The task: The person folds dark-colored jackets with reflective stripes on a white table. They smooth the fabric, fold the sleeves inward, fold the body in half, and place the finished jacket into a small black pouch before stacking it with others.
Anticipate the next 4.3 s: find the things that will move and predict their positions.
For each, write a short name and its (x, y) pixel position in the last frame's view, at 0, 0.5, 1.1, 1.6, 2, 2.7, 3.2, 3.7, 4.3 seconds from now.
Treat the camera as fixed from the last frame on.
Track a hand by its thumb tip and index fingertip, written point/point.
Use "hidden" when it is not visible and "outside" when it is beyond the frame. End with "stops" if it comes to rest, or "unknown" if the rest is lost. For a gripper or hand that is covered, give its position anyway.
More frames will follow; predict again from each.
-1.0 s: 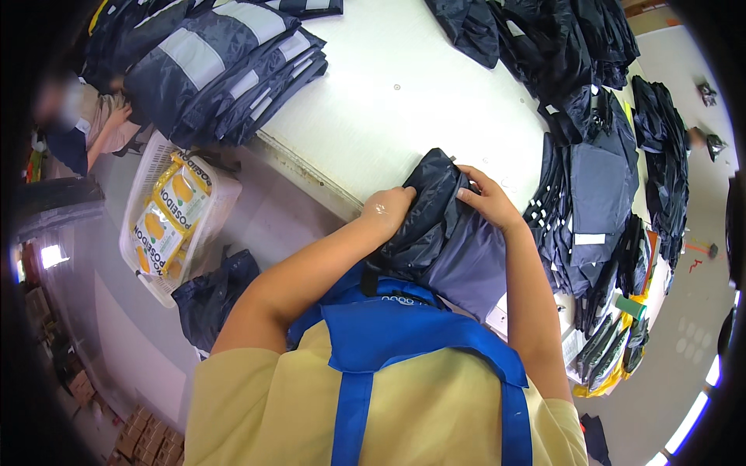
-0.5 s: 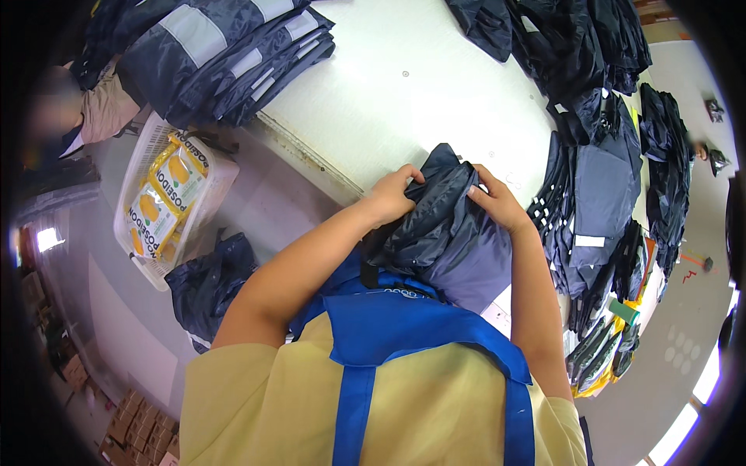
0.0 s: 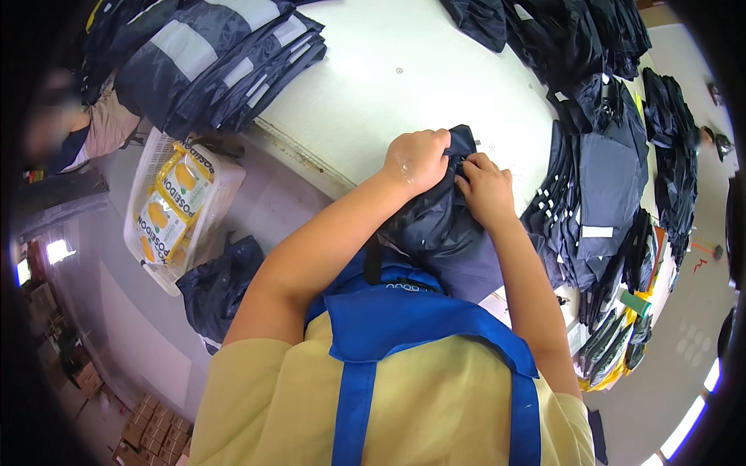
folded dark jacket: (434, 221) (435, 207) (437, 207) (444, 203) hidden hidden hidden hidden hidden
dark fabric pouch: (469, 254) (479, 217) (484, 217) (482, 217) (482, 214) (478, 212) (475, 209) (473, 204) (471, 212)
left hand: (441, 158)/(441, 149) (402, 178)/(399, 168) (399, 195)/(399, 184) (424, 198)/(426, 168) (424, 189)/(426, 164) (441, 175)/(447, 150) (435, 167)/(442, 144) (414, 225)/(409, 219) (470, 199)/(477, 154)
right hand: (458, 180)/(464, 171) (473, 162)/(486, 154) (421, 223)/(419, 198) (453, 188)/(458, 174) (440, 206)/(449, 176) (429, 209)/(458, 171) (407, 237)/(410, 235) (422, 225)/(426, 220) (485, 202)/(511, 181)

